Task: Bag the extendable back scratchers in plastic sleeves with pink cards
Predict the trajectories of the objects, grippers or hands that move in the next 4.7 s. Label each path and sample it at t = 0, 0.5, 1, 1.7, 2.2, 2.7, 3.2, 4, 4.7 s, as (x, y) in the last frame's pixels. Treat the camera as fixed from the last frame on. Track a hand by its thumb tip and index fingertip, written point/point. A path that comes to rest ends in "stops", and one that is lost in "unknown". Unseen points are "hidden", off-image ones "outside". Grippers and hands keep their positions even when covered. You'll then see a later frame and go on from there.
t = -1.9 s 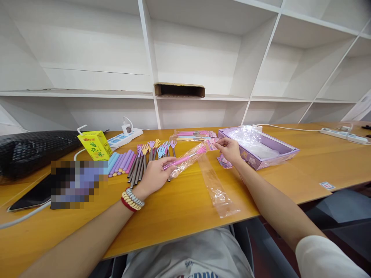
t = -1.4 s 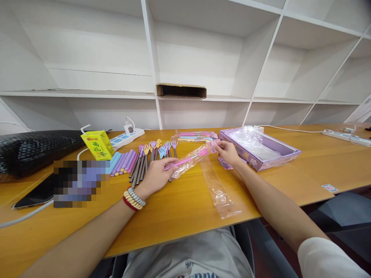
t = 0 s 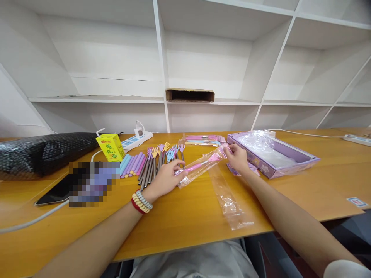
pink back scratcher in a plastic sleeve with pink card: (202, 164) (203, 141) stops
clear plastic sleeve: (225, 197) (225, 197) (225, 197) (220, 193) (199, 185) (201, 185) (201, 182) (199, 196) (195, 200)
left hand: (188, 172)/(187, 166) (189, 140)/(184, 139) (191, 140)/(188, 140) (194, 167)/(195, 162) (200, 207)/(204, 194) (195, 206)/(201, 193) (198, 203)/(202, 195) (194, 209)/(198, 206) (194, 202)/(195, 204)
right hand: (225, 149)/(227, 153) (224, 138)/(226, 142) unknown

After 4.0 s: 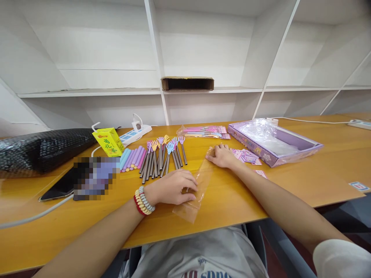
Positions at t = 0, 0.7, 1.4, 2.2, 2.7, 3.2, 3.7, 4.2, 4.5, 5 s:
clear plastic sleeve: (200, 185) (197, 190) (183, 200) (185, 206) (185, 206) (188, 202) stops
extendable metal back scratcher with purple claw: (160, 154) (160, 154) (160, 154) (160, 154) (160, 151) (161, 148) (190, 149) (193, 153) (191, 149) (196, 150)
left hand: (196, 198)/(199, 195) (196, 192)/(197, 193) (193, 171)/(190, 161) (163, 156)/(158, 158) (166, 156)/(158, 160) (165, 153)/(159, 160) (180, 161)/(175, 163) (183, 164)/(181, 166) (179, 160)/(177, 161) (179, 156)/(171, 161)
right hand: (207, 156)/(215, 151) (212, 148)/(211, 149) (201, 153)/(204, 150) (205, 163)/(203, 163) (204, 165)/(202, 163) (204, 161)/(203, 161) (202, 160)/(195, 143) (202, 161)/(196, 147) (206, 148)/(208, 136) (211, 143)/(212, 145)

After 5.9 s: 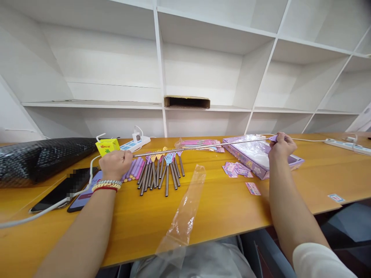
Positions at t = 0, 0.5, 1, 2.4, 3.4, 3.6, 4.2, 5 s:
extendable metal back scratcher with purple claw: (200, 148) (195, 150) (190, 155) (202, 164) (205, 159) (211, 157) (208, 160) (209, 162)
purple handle grip: hidden hidden hidden hidden (160, 155) (173, 162) (175, 167) (178, 169)
left hand: (127, 152)/(126, 159) (128, 155)/(126, 161) (164, 155)/(156, 167) (181, 171)/(180, 167) (155, 159)/(154, 157) (169, 165)/(170, 164) (176, 170)/(174, 170) (179, 171)/(174, 174)
right hand: (280, 134)/(278, 134) (271, 133)/(268, 137) unknown

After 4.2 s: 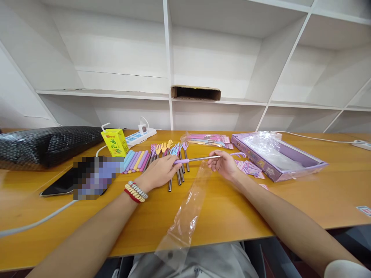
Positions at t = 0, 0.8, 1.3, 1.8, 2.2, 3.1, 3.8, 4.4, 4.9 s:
extendable metal back scratcher with purple claw: (216, 157) (217, 158) (216, 162) (202, 151) (199, 165) (197, 170) (198, 173) (198, 175) (199, 172)
purple handle grip: (180, 161) (183, 163) (188, 168) (174, 159) (181, 168) (182, 171) (181, 174) (180, 175) (182, 173)
left hand: (180, 164)/(178, 164) (184, 166)/(178, 169) (188, 170)/(182, 174) (176, 161)/(169, 165) (185, 169)/(178, 172) (185, 174)/(180, 177) (185, 176)/(180, 178) (183, 177)/(180, 180) (186, 174)/(180, 176)
right hand: (216, 153)/(212, 155) (218, 155)/(212, 157) (212, 160)/(205, 164) (223, 144)/(220, 146) (201, 168)/(203, 168) (199, 172)/(201, 173) (201, 174)/(204, 176) (204, 177)/(204, 179) (203, 173)/(202, 175)

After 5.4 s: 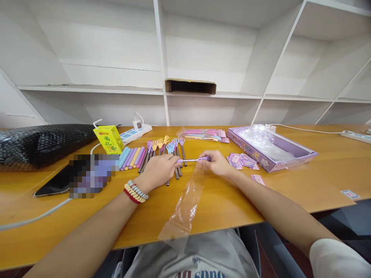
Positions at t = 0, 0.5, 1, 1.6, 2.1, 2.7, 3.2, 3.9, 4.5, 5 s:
extendable metal back scratcher with purple claw: (192, 161) (193, 164) (195, 168) (195, 169) (188, 161) (197, 133) (199, 134) (196, 140) (199, 140) (187, 150)
purple handle grip: (179, 161) (181, 164) (177, 169) (181, 169) hidden hidden hidden hidden (142, 147) (144, 153)
left hand: (179, 163)/(178, 161) (183, 167)/(181, 163) (180, 171)/(177, 175) (182, 173)/(174, 171) (183, 164)/(182, 161) (138, 142)/(143, 140) (141, 142)/(143, 139) (139, 143)/(139, 144) (149, 147)/(144, 147) (169, 154)/(162, 156)
right hand: (200, 162)/(198, 161) (199, 167)/(199, 166) (203, 169)/(202, 172) (200, 170)/(201, 174) (198, 158)/(197, 162) (261, 120)/(258, 123) (280, 118)/(273, 123) (271, 126)/(269, 128) (266, 122)/(260, 129) (209, 142)/(209, 140)

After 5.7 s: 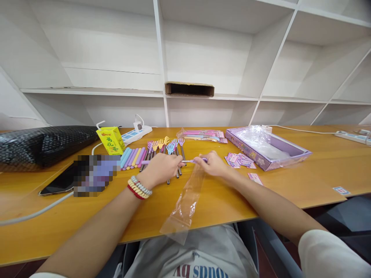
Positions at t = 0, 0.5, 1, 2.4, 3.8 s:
clear plastic sleeve: (188, 198) (188, 198) (188, 198) (198, 143) (141, 132)
extendable metal back scratcher with purple claw: (184, 161) (193, 159) (202, 152) (218, 143) (204, 154)
purple handle grip: (148, 162) (169, 166) (190, 169) (216, 158) hidden
left hand: (180, 163)/(176, 165) (192, 164)/(193, 162) (194, 165)/(196, 165) (180, 151)/(184, 152) (175, 150)/(173, 151)
right hand: (196, 158)/(206, 167) (198, 158)/(193, 157) (202, 153)/(199, 156) (204, 154)/(217, 153) (202, 154)/(210, 160)

